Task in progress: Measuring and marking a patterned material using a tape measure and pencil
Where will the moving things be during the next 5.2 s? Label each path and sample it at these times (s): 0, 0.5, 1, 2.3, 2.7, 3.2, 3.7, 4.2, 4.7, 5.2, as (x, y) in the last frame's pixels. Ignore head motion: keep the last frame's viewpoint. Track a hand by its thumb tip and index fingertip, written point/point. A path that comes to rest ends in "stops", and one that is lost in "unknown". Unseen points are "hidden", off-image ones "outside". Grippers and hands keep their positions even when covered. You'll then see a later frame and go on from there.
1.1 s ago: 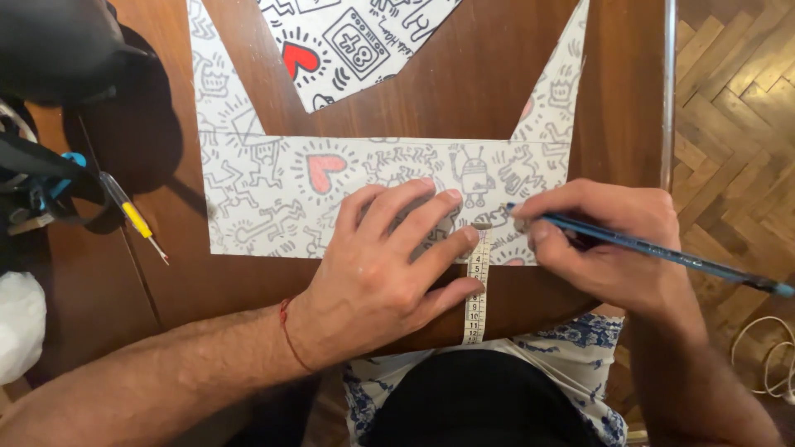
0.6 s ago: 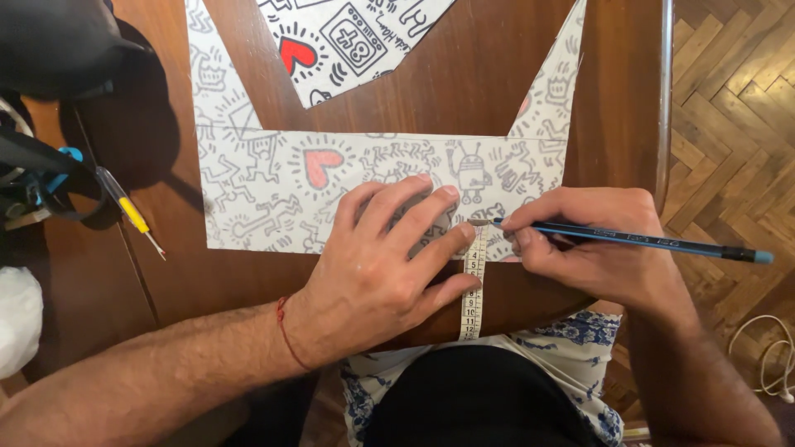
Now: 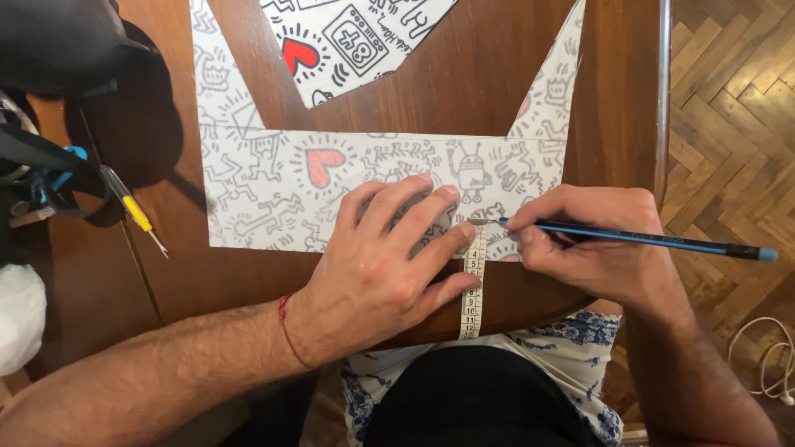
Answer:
blue pencil: (636, 238) (625, 239) (550, 229) (548, 239) (544, 236) (549, 235) (548, 235) (550, 234) (547, 235) (586, 280)
white tape measure: (473, 281) (473, 281) (471, 278) (417, 274) (425, 273) (429, 270) (404, 263) stops
left hand: (478, 272)/(463, 228) (478, 271)/(463, 230) (477, 272)/(444, 244) (417, 276)/(405, 245) (426, 279)/(405, 248) (429, 278)/(396, 257) (403, 265)/(395, 254) (401, 272)/(400, 261) (404, 274)/(400, 262) (410, 276)/(403, 263)
right hand: (525, 227)/(512, 227) (525, 225)/(510, 224) (492, 215)/(497, 195) (496, 207)/(499, 192) (493, 202)/(495, 189) (497, 200)/(498, 189) (497, 195)/(496, 186) (497, 195)/(498, 185) (496, 197)/(497, 186) (529, 214)/(499, 181)

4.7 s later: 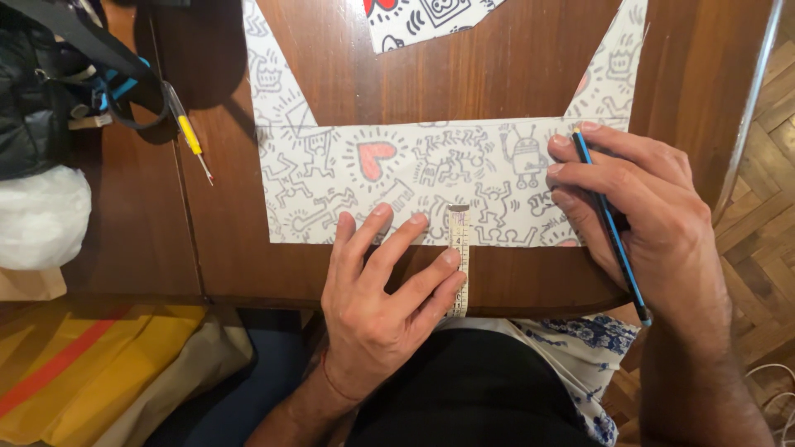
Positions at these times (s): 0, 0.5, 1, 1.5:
blue pencil: (611, 225) (661, 270) (622, 204) (616, 210)
right hand: (553, 187)/(555, 176) (593, 204)/(559, 171) (506, 206)/(491, 206) (505, 204)/(491, 209)

